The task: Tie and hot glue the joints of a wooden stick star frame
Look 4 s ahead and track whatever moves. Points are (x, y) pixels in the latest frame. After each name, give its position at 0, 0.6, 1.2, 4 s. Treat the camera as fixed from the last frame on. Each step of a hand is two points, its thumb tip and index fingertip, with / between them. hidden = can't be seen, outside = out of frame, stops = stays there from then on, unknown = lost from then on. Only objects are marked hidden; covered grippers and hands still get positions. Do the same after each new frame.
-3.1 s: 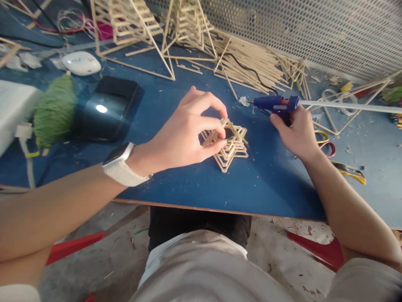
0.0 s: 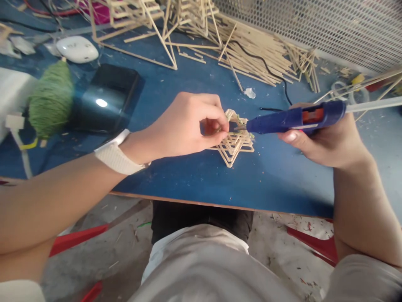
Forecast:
blue hot glue gun: hidden (302, 151) (287, 164) (312, 115)
left hand: (228, 131)/(225, 137) (224, 129)/(222, 138) (223, 132)/(222, 141) (225, 137)/(223, 146)

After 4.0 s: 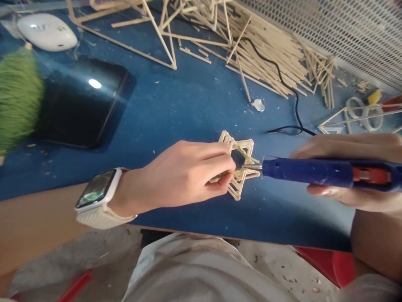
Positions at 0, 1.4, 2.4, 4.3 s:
blue hot glue gun: (336, 173) (320, 167) (323, 164) (323, 183)
right hand: (301, 193)/(300, 173) (283, 185)/(297, 171) (285, 183)/(302, 172) (287, 190)/(301, 185)

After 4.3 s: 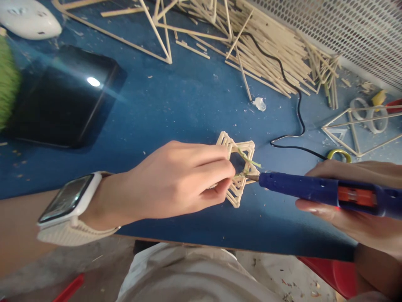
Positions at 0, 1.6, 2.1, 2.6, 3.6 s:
blue hot glue gun: (336, 192) (344, 195) (349, 194) (354, 194) (372, 194)

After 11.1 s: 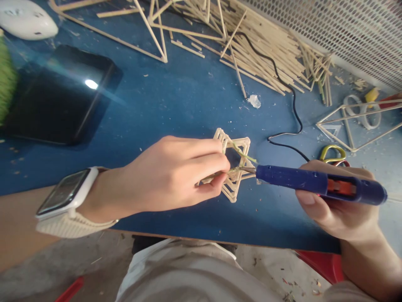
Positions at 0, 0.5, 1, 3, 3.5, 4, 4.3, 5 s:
blue hot glue gun: (323, 184) (328, 185) (326, 185) hidden (313, 122) (302, 109) (298, 107) (299, 111)
left hand: (219, 164)/(220, 176) (220, 164)/(219, 176) (220, 163)/(220, 177) (220, 166)/(219, 179) (223, 172)/(219, 180) (231, 203)/(222, 199) (213, 172)/(215, 179) (228, 178)/(220, 177)

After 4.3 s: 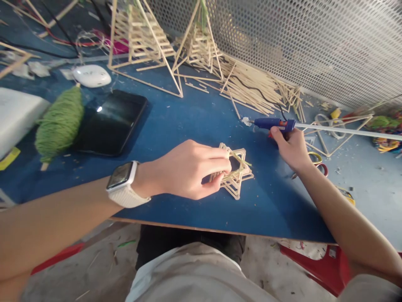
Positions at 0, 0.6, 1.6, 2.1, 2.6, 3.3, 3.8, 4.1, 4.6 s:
layered wooden stick star: (231, 169) (231, 171) (229, 169) (223, 158) stops
open wooden stick pyramid frame: (331, 134) (331, 134) hidden hidden (324, 210) (282, 170) (277, 166) (273, 170) (275, 183)
left hand: (220, 170)/(222, 176) (231, 175)/(225, 174) (224, 167)/(221, 171) (215, 154)/(214, 157) (227, 141)/(221, 142) (146, 121)/(148, 123) (136, 183)/(142, 173) (209, 158)/(218, 134) (212, 161)/(225, 130)
right hand: (272, 128)/(270, 134) (274, 142)/(289, 129) unknown

